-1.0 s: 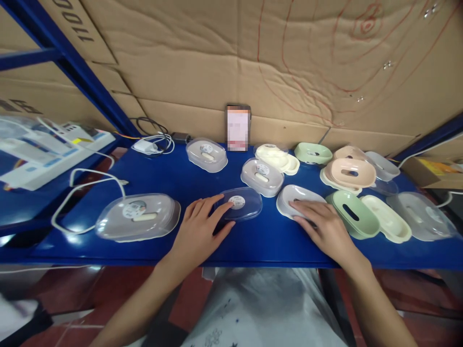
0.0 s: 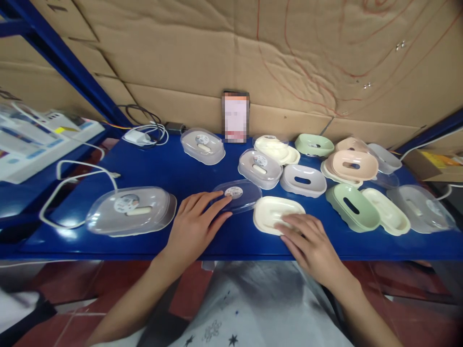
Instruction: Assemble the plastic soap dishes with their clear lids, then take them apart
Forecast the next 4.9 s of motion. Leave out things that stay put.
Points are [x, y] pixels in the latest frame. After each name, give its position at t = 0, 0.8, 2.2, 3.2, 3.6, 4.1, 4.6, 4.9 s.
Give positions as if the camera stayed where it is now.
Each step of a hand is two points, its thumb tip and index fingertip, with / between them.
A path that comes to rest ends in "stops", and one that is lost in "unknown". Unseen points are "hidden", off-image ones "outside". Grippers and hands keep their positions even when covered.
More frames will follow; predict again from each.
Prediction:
clear lid with sticker: [237, 195] [223, 187] [260, 212] [190, 169] stops
grey slotted soap tray: [303, 180] [289, 199] [260, 218] [190, 174] stops
cream soap dish base: [279, 215] [264, 219] [261, 225] hidden hidden hidden hidden hidden
cream soap dish base: [273, 147] [273, 147] [273, 147] [273, 147] [275, 150] [297, 199] [266, 229] [261, 240]
green slotted soap tray: [352, 206] [352, 206] [352, 206] [352, 206] [352, 206] [352, 206] [348, 212] [264, 226]
left hand: [227, 211]/[231, 200] [238, 232]/[246, 214] [242, 235]/[253, 216] [227, 227]/[234, 222] [234, 230]/[241, 226] [236, 232]/[244, 227] [243, 247]/[248, 230] [242, 243]/[250, 219]
right hand: [287, 237]/[275, 226] [301, 223]/[292, 210] [279, 234]/[277, 207] [245, 176]/[223, 156] [288, 172]/[291, 154] [304, 222]/[293, 212] [342, 230]/[340, 212] [279, 244]/[267, 230]

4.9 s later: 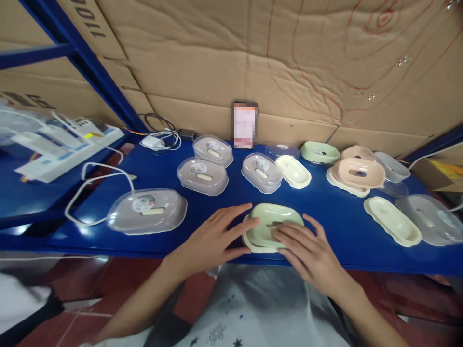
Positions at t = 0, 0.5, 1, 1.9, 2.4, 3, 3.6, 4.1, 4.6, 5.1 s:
cream soap dish base: [268, 244] [263, 239] [263, 224] [260, 221] hidden hidden hidden hidden hidden hidden
green slotted soap tray: [275, 227] [261, 224] [261, 222] [259, 220] [257, 221] [256, 220] [248, 211] [243, 201] [228, 189] [225, 187]
clear lid with sticker: [282, 150] [282, 150] [282, 150] [301, 153] [260, 217] [259, 216] [249, 208] [244, 198] [228, 185] [225, 183]
cream soap dish base: [392, 221] [392, 221] [392, 221] [392, 221] [392, 221] [392, 221] [392, 221] [392, 221] [392, 221] [348, 217]
left hand: [249, 246]/[257, 223] [247, 244]/[252, 233] [245, 243]/[252, 233] [245, 239]/[252, 225] [245, 240]/[255, 218] [245, 239]/[252, 218] [243, 227]/[240, 210] [232, 214]/[236, 202] [234, 214]/[236, 198] [245, 236]/[257, 220]
right hand: [285, 249]/[274, 234] [274, 246]/[260, 234] [295, 190]/[284, 175] [318, 171]/[316, 160] [279, 240]/[272, 232] [280, 238]/[267, 221] [286, 227]/[276, 205] [275, 224]/[264, 200] [335, 206]/[329, 192] [341, 241]/[338, 224]

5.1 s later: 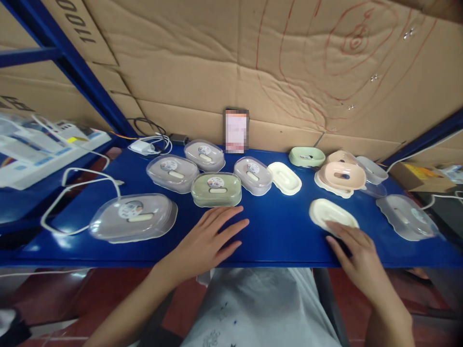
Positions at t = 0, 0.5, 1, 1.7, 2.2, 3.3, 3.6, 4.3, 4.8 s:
cream soap dish base: [333, 217] [254, 226] [250, 242] [253, 228] [253, 226] [255, 226] [254, 226] hidden hidden
peach slotted soap tray: [344, 174] [342, 174] [255, 224] stops
clear lid with sticker: hidden hidden hidden hidden [306, 164] [301, 165] [299, 190] [254, 221] [254, 222]
left hand: [236, 239]/[248, 223] [238, 246]/[247, 236] [239, 246]/[248, 230] [238, 248]/[242, 241] [236, 247]/[241, 241] [236, 246]/[243, 240] [236, 244]/[245, 235] [238, 245]/[242, 224] [238, 243]/[243, 228]
right hand: [329, 241]/[325, 224] [342, 185]/[341, 177] [269, 246]/[260, 240] [288, 225]/[275, 213] [310, 178]/[307, 167] [309, 171]/[304, 164] [310, 202]/[305, 188] [268, 243]/[261, 226] [270, 245]/[262, 230]

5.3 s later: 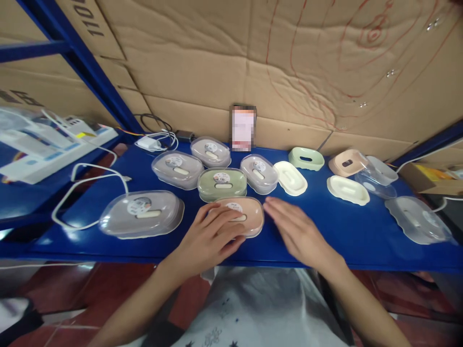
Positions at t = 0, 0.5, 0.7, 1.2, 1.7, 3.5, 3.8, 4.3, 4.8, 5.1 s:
peach slotted soap tray: [238, 218] [226, 204] [225, 200] stops
clear lid with sticker: [237, 213] [226, 200] [225, 196] stops
cream soap dish base: [290, 177] [295, 199] [293, 203] [293, 203] [293, 203] [268, 233] [270, 234] hidden hidden hidden
green slotted soap tray: [307, 159] [307, 159] [307, 159] [308, 182] [283, 214] [270, 232] [270, 232] [270, 232] [269, 232] [308, 212]
clear lid with sticker: [367, 171] [367, 171] [367, 171] [367, 171] [367, 171] [313, 215] [301, 206] [274, 227] [270, 229] [310, 208]
left hand: [240, 233]/[245, 229] [230, 223]/[238, 231] [227, 220]/[238, 228] [237, 236]/[244, 241] [242, 239]/[251, 233] [248, 245]/[254, 240] [248, 246]/[253, 240] [246, 248]/[252, 235] stops
right hand: [279, 224]/[264, 203] [300, 219]/[296, 210] [312, 187]/[307, 183] [305, 191]/[310, 187] [283, 234]/[280, 221] [336, 206]/[325, 195] [301, 226]/[300, 202] [284, 255]/[280, 233] [279, 257]/[272, 237] [313, 233]/[313, 210]

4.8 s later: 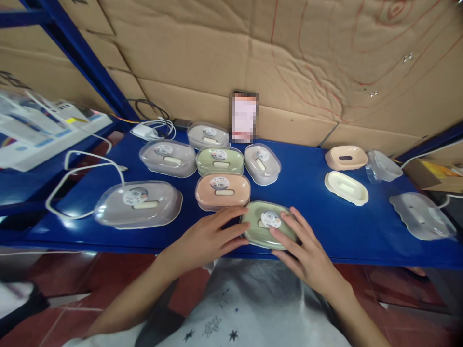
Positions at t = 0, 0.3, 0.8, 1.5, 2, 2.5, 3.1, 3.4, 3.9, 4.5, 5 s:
green slotted soap tray: [269, 227] [310, 208] [289, 151] stops
clear lid with sticker: [271, 223] [312, 204] [290, 147] stops
cream soap dish base: [346, 188] [346, 188] [355, 190] [278, 219] [270, 219] [267, 236] [265, 226] [267, 223] [265, 224] hidden hidden
peach slotted soap tray: [346, 157] [346, 157] [346, 157] [346, 158] [309, 200] [271, 220] [268, 225] [268, 223] [268, 223] [267, 224] [283, 214]
clear lid with sticker: [378, 169] [378, 169] [378, 169] [378, 169] [378, 169] [378, 169] [378, 169] [373, 165] [339, 188] [267, 221] [284, 210]
left hand: [245, 240]/[249, 228] [245, 239]/[251, 226] [244, 237]/[248, 233] [248, 245]/[259, 230] [248, 241]/[255, 231] [246, 237]/[257, 225] [247, 238]/[255, 233] [244, 237]/[252, 233] [245, 237]/[252, 233] [244, 236]/[249, 225] [244, 237]/[254, 223]
right hand: [279, 251]/[272, 231] [313, 228]/[315, 205] [321, 175]/[321, 157] [345, 170]/[342, 158] [310, 215]/[307, 197] [286, 243]/[277, 230] [329, 175]/[338, 158] [349, 168]/[366, 153] [334, 197]/[339, 181] [278, 247]/[272, 230] [294, 235]/[289, 218]

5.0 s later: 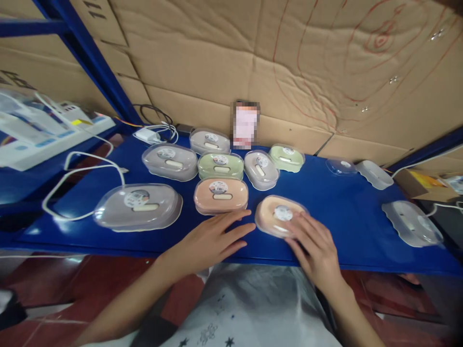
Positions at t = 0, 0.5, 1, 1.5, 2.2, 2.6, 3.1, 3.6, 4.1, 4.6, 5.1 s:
peach slotted soap tray: [281, 218] [299, 180] stops
clear lid with sticker: [283, 214] [300, 176] stops
grey slotted soap tray: [375, 174] [375, 174] [376, 173] [358, 182] [278, 225] [266, 233] [269, 227] [266, 237] [270, 233] [275, 227] [280, 218]
cream soap dish base: hidden hidden hidden [353, 190] [358, 187] [354, 201] [290, 207] [289, 209] [289, 209] [285, 211] [279, 236]
clear lid with sticker: [341, 167] [341, 167] [341, 167] [341, 167] [341, 167] [341, 167] [341, 167] [329, 165] [342, 211] [341, 218] [341, 218]
left hand: [243, 241]/[253, 226] [244, 242]/[249, 234] [245, 243]/[248, 236] [245, 243]/[248, 236] [247, 255]/[255, 235] [247, 253]/[247, 239] [245, 247]/[247, 234] [244, 252]/[248, 241] [241, 248]/[249, 237] [244, 245]/[248, 232] [262, 238]/[263, 226]
right hand: [292, 239]/[287, 222] [320, 191]/[314, 174] [355, 174]/[370, 168] [357, 173]/[361, 171] [302, 226]/[296, 207] [349, 215]/[353, 205] [311, 242]/[301, 237] [330, 176]/[330, 166] [338, 229]/[342, 210] [297, 239]/[289, 229] [294, 241]/[293, 221]

